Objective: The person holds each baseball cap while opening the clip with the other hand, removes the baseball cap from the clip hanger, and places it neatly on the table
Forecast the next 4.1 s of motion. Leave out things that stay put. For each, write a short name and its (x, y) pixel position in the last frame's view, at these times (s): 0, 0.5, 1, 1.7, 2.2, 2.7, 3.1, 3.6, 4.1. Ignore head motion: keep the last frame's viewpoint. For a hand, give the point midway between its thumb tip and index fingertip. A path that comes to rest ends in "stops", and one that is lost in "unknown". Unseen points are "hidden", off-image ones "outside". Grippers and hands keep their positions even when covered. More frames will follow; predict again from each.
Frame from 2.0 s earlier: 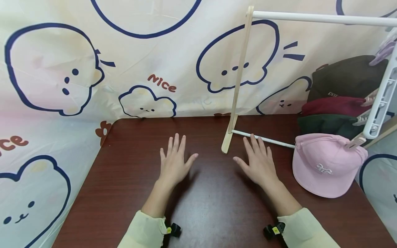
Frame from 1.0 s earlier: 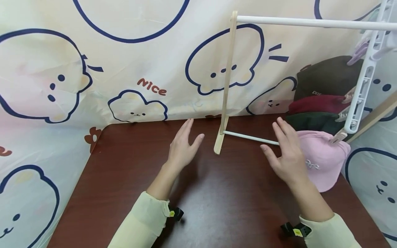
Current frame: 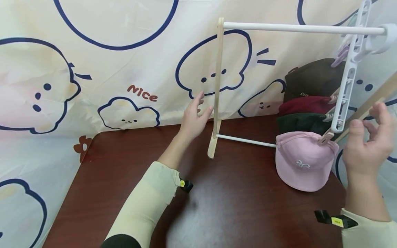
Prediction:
wooden rack with white rails: (310, 29) (310, 29) (310, 29) (327, 28) (310, 33) (288, 38) (262, 39) (232, 38) (217, 36)
white plastic clip hanger: (352, 62) (352, 62) (352, 62) (354, 64) (338, 67) (319, 70) (302, 73) (281, 71) (270, 67)
pink baseball cap: (305, 160) (305, 160) (305, 160) (306, 162) (299, 167) (284, 171) (261, 166) (238, 160) (228, 156)
dark green baseball cap: (303, 123) (303, 123) (303, 123) (302, 126) (294, 131) (279, 133) (276, 135) (257, 136) (247, 133)
burgundy baseball cap: (305, 105) (305, 105) (305, 105) (305, 108) (295, 111) (278, 114) (272, 111) (266, 114) (257, 112)
dark brown baseball cap: (313, 80) (313, 80) (313, 80) (312, 82) (298, 84) (286, 86) (282, 85) (286, 89) (277, 88)
left hand: (204, 98) (211, 91) (213, 90) (209, 96) (197, 104) (179, 111) (164, 113) (148, 115) (139, 114)
right hand: (363, 109) (392, 109) (371, 104) (360, 107) (345, 107) (326, 107) (308, 107) (290, 104) (279, 101)

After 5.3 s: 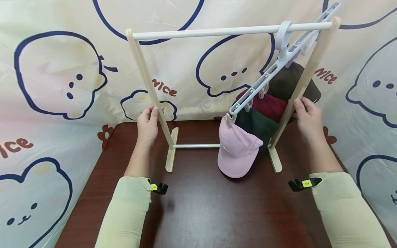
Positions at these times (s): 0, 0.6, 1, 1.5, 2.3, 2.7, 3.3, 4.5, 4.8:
white plastic clip hanger: (283, 61) (283, 61) (282, 62) (282, 62) (278, 63) (269, 65) (253, 67) (245, 67) (239, 66)
pink baseball cap: (238, 148) (238, 148) (238, 149) (238, 149) (232, 159) (226, 160) (220, 162) (209, 159) (203, 158)
dark green baseball cap: (257, 125) (258, 125) (235, 124) stops
burgundy baseball cap: (269, 106) (269, 106) (232, 108) stops
dark brown baseball cap: (290, 83) (290, 83) (257, 96) stops
left hand: (154, 106) (152, 105) (156, 109) (210, 117) (221, 120) (213, 120) (202, 121) (193, 119) (188, 118)
right hand: (291, 97) (291, 98) (297, 98) (259, 113) (223, 116) (211, 118) (200, 117) (191, 112) (185, 112)

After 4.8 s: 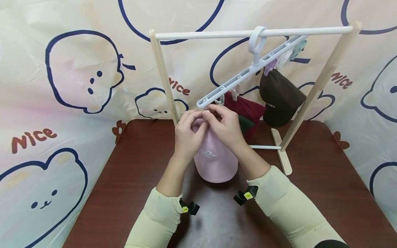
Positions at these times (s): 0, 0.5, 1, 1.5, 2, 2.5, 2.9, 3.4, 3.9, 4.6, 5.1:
left hand: (203, 116) (201, 119) (205, 120) (207, 121) (206, 122) (206, 125) stops

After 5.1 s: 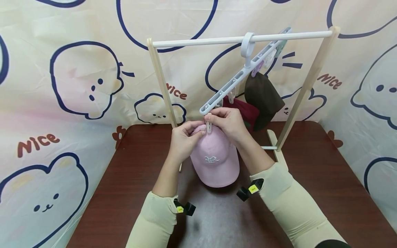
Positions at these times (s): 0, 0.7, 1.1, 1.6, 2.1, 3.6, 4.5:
pink baseball cap: (215, 157) (214, 158) (210, 160) (204, 161) (183, 154) (147, 144) (150, 146)
left hand: (201, 127) (200, 129) (199, 134) (192, 133) (173, 131) (121, 127) (130, 140)

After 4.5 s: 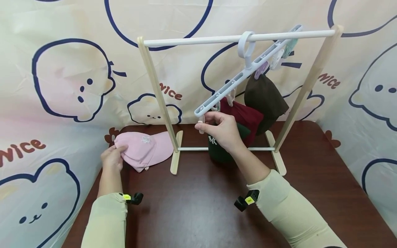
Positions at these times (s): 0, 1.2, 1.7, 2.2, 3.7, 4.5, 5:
white plastic clip hanger: (248, 71) (248, 71) (248, 72) (247, 73) (245, 74) (243, 75) (241, 75)
pink baseball cap: (144, 149) (142, 139) (140, 143) stops
dark green baseball cap: (221, 148) (221, 148) (221, 148) (221, 148) (221, 148) (221, 148) (233, 164)
left hand: (123, 142) (110, 133) (110, 117) (188, 126) (195, 126) (217, 135) (211, 130)
right hand: (194, 121) (195, 121) (195, 121) (196, 123) (207, 107) stops

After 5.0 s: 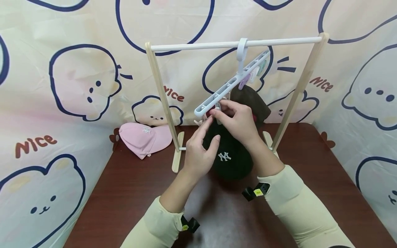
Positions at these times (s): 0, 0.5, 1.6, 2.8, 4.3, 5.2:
dark green baseball cap: (231, 152) (233, 150) (233, 150) (230, 147) (227, 148) (216, 156)
left hand: (211, 126) (213, 121) (213, 120) (212, 120) (213, 125) (208, 134)

